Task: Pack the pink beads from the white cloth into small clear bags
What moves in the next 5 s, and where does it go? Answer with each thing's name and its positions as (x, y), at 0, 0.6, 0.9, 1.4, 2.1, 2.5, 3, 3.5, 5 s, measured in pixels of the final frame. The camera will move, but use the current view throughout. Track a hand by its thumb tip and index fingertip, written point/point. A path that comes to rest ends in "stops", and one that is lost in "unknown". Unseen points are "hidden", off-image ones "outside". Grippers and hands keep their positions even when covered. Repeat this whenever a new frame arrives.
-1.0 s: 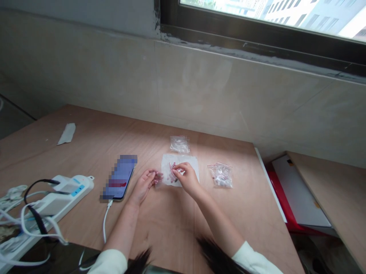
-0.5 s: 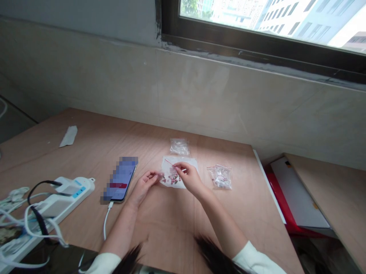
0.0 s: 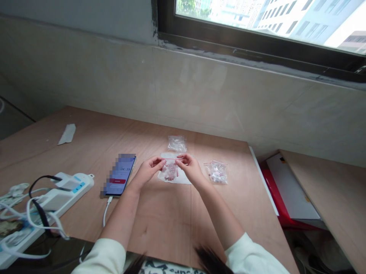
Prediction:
small clear zip bag with pink beads: (170, 169) (163, 170) (162, 169) (166, 174) (168, 174) (169, 170) (174, 173) (174, 169) (173, 168)
left hand: (167, 162)/(167, 161) (160, 162)/(160, 163) (160, 161)/(160, 162) (162, 167)/(163, 167) (167, 170)/(170, 171) (167, 166)/(169, 166) (169, 169)/(170, 170) (168, 161)/(168, 163) (172, 160)/(171, 164)
right hand: (176, 160)/(177, 159) (178, 172)/(179, 173) (177, 174)/(177, 174) (179, 176)/(178, 177) (174, 168)/(173, 168) (176, 165)/(174, 161) (182, 167)/(182, 169) (184, 162)/(184, 164) (179, 160)/(180, 165)

